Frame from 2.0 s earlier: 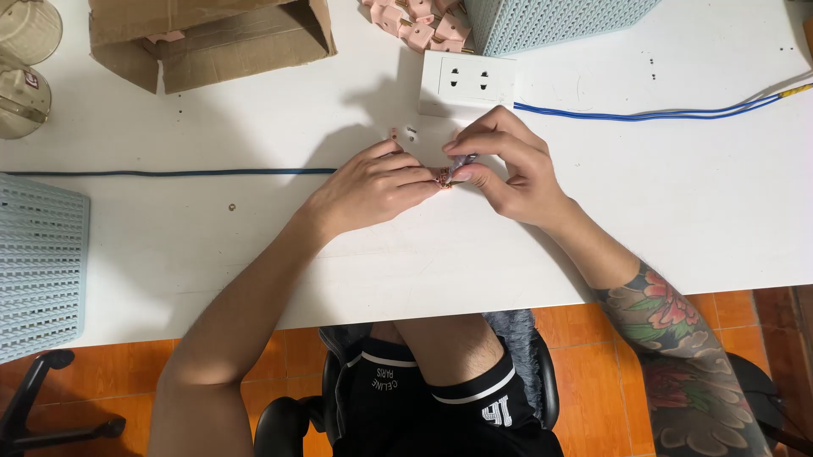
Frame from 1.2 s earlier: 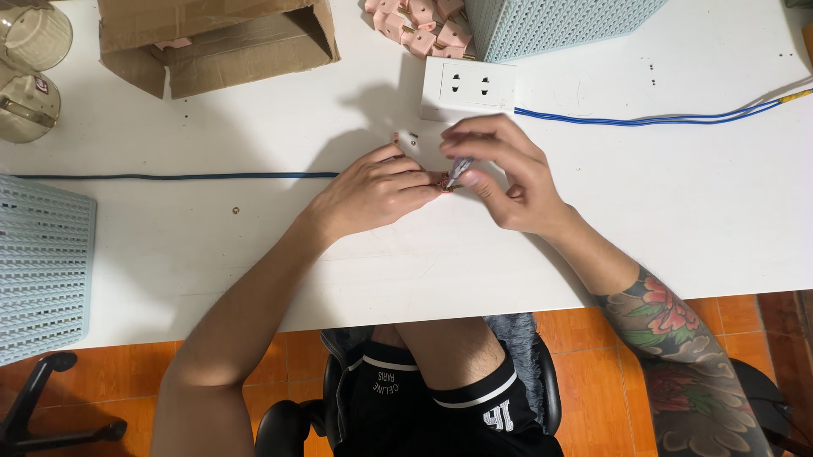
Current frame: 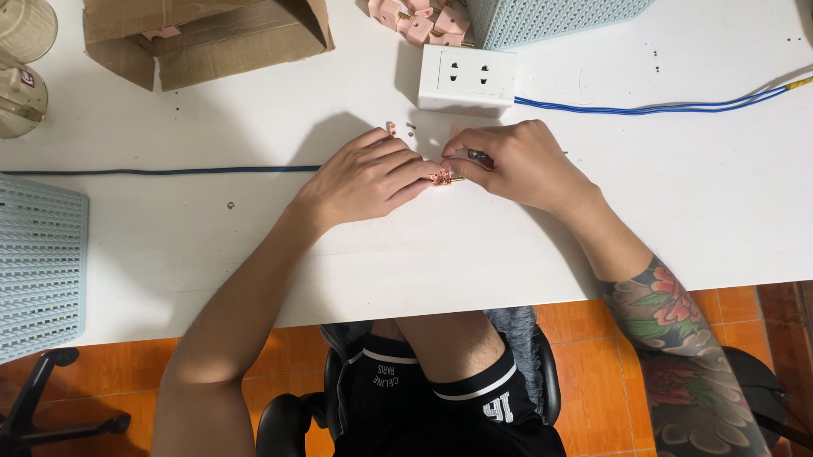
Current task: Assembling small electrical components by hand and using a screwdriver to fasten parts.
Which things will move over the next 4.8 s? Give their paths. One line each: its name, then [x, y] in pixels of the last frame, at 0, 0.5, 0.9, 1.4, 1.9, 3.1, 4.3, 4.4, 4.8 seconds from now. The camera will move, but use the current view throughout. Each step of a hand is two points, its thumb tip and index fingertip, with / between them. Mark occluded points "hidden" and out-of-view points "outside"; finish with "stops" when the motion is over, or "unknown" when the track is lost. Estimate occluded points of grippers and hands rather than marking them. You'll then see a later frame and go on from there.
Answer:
clear-handled tester screwdriver: [480, 156] [477, 162] [470, 167] [470, 157] [469, 159] [472, 150] [471, 127] stops
pink two-pin plug: [442, 176] [439, 174] [431, 173] [433, 167] [429, 168] [426, 160] [432, 167] stops
dark blue cable with stripped end: [216, 170] [217, 169] [214, 169] [216, 169] [216, 168] [229, 150] stops
left hand: [431, 178]/[428, 172] [423, 176]/[421, 172] [421, 172]/[418, 169] [420, 169]/[417, 166] [417, 167]/[411, 163] [416, 155]/[410, 128] [442, 179]/[432, 159] stops
right hand: [450, 161]/[453, 153] [449, 169]/[449, 157] [446, 177]/[448, 169] [443, 181]/[446, 154] [440, 181]/[442, 155] [447, 170]/[445, 137] [472, 130]/[463, 96] [468, 132]/[460, 101] [464, 137]/[463, 107]

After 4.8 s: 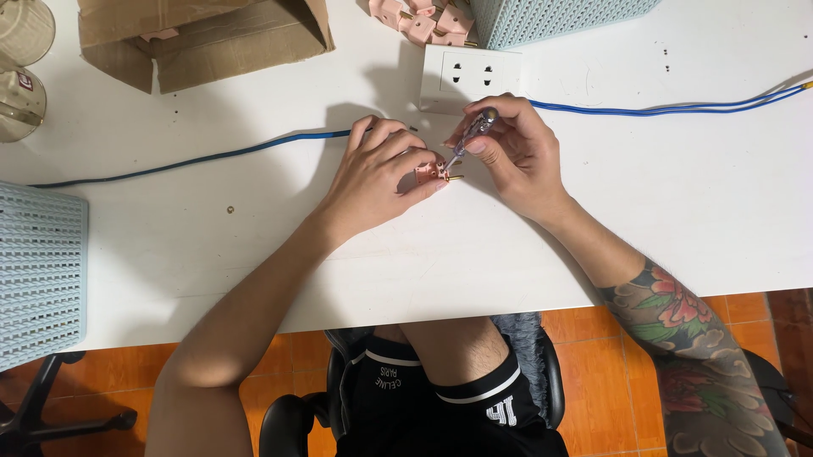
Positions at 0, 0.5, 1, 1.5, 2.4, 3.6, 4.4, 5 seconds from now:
clear-handled tester screwdriver: [470, 136] [467, 140] [456, 144] [451, 157] [449, 155] [465, 167] [465, 138] [439, 150]
pink two-pin plug: [432, 170] [431, 172] [432, 171] [432, 173] [432, 172] [431, 173] [414, 134] [386, 97]
pink plug cover: hidden hidden hidden hidden hidden [435, 169] [417, 133] [389, 95]
left hand: [443, 183]/[431, 162] [444, 183]/[431, 163] [442, 185]/[430, 167] [440, 185]/[432, 163] [438, 183]/[429, 163] [412, 194]/[404, 163] [408, 133]/[411, 98] [374, 103]/[377, 74]
right hand: [465, 142]/[465, 110] [460, 148]/[466, 115] [456, 148]/[472, 121] [452, 160]/[446, 128] [457, 152]/[444, 129] [443, 186]/[441, 156] [423, 166]/[433, 118] [421, 155]/[423, 146]

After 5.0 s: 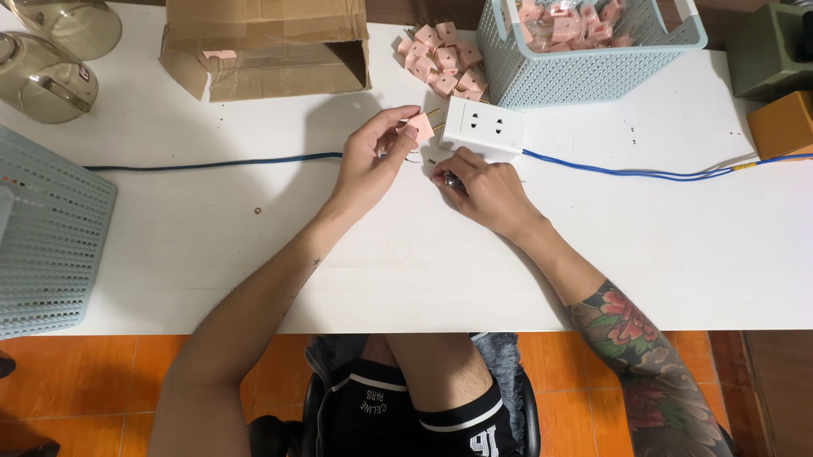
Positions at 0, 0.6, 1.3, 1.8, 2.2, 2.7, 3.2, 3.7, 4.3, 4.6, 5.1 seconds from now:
clear-handled tester screwdriver: [453, 180] [474, 174] [468, 174] [447, 173] [461, 171] [472, 168] [479, 168] [511, 159] [472, 153] [472, 149] [470, 147]
pink two-pin plug: [420, 128] [442, 170] [417, 121] [418, 119] [431, 133] [444, 146] [446, 149] [416, 116] [417, 115] [424, 121] [423, 120]
left hand: [411, 132]/[415, 110] [436, 175]/[449, 152] [414, 130]/[417, 105] [413, 131]/[418, 117] [426, 142]/[431, 134] [445, 160]/[452, 153] [449, 163]/[456, 155] [407, 125]/[414, 118] [407, 127]/[411, 111] [414, 132]/[418, 114] [414, 131]/[415, 115]
right hand: [439, 182]/[440, 175] [450, 179]/[455, 166] [450, 167]/[448, 155] [429, 170]/[432, 162] [443, 168]/[442, 160] [451, 163]/[451, 157] [455, 164]/[455, 156] [494, 164]/[492, 140] [480, 161]/[475, 152] stops

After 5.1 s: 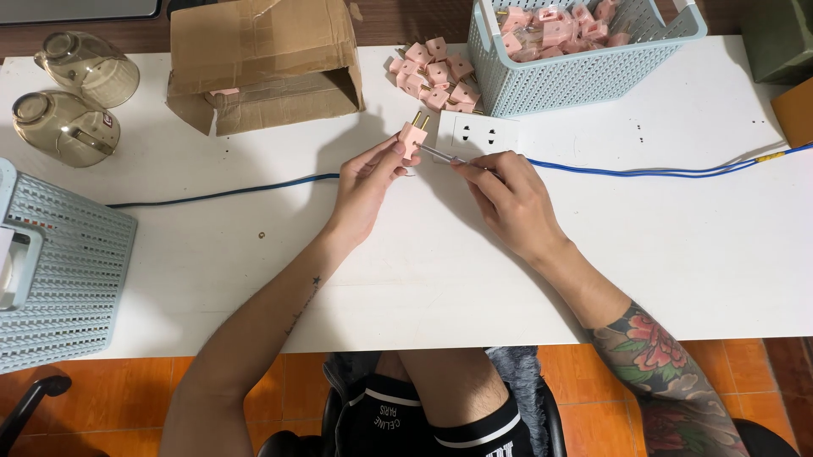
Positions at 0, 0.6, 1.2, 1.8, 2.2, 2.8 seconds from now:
left hand: [402, 149]/[404, 132] [410, 157]/[404, 142] [416, 171]/[410, 162] [410, 167]/[406, 161] stops
right hand: [475, 173]/[460, 169] [458, 174]/[464, 165] [454, 175]/[454, 159] [456, 172]/[449, 165] [448, 173]/[443, 165] [448, 182]/[454, 170]

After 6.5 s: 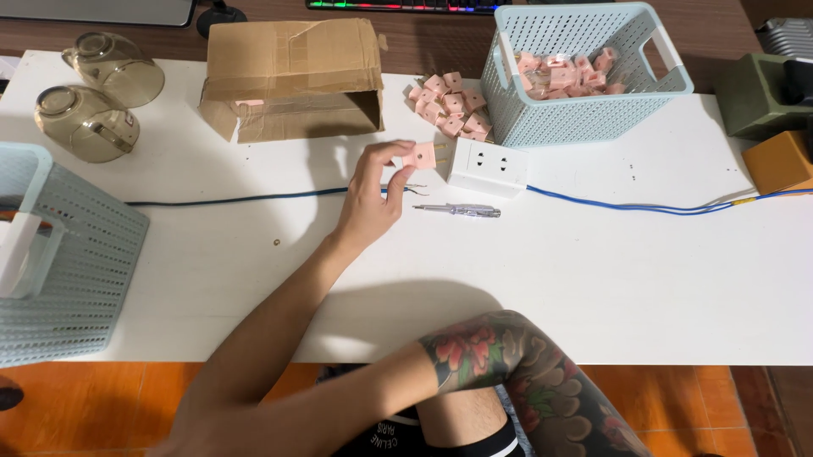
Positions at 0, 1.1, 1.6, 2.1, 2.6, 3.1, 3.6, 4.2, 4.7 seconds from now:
pink two-pin plug: [420, 156] [373, 134] [255, 113] hidden hidden hidden hidden hidden hidden
dark blue cable with stripped end: [277, 196] [277, 196] [277, 196] [277, 196] [277, 196] [277, 196] [281, 201] [283, 211] [285, 207]
left hand: [409, 167]/[406, 153] [361, 153]/[345, 137] [365, 160]/[346, 126] [360, 157]/[331, 125] [369, 163]/[342, 132] [360, 161]/[343, 133] [400, 198]/[384, 189] [437, 211]/[434, 214] [442, 216]/[437, 215]
right hand: [90, 429]/[11, 421] [373, 142]/[376, 126] [265, 116]/[270, 123] [255, 125]/[265, 110] [325, 426]/[301, 398] [492, 292]/[468, 289] [472, 271]/[446, 269] [451, 213]/[449, 201] [458, 207]/[459, 204]

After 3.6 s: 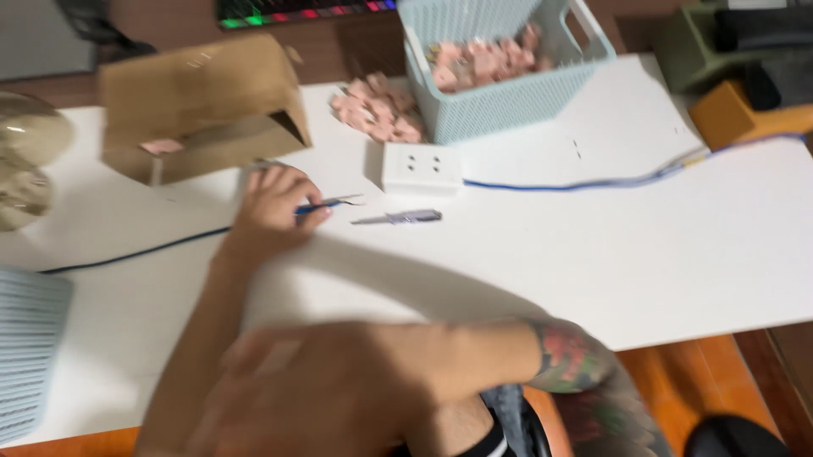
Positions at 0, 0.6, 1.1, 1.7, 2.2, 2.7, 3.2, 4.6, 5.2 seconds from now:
dark blue cable with stripped end: [203, 235] [193, 248] [193, 244] [192, 241] [193, 239] [190, 241] [190, 241] [192, 241] [196, 239]
left hand: [330, 211]/[314, 204] [361, 221]/[361, 223] [364, 225]/[362, 225] [360, 218]/[356, 222] stops
right hand: [357, 291]/[339, 290] [377, 219]/[375, 207] [386, 212]/[388, 209] [385, 218]/[388, 208] [387, 218]/[388, 214] stops

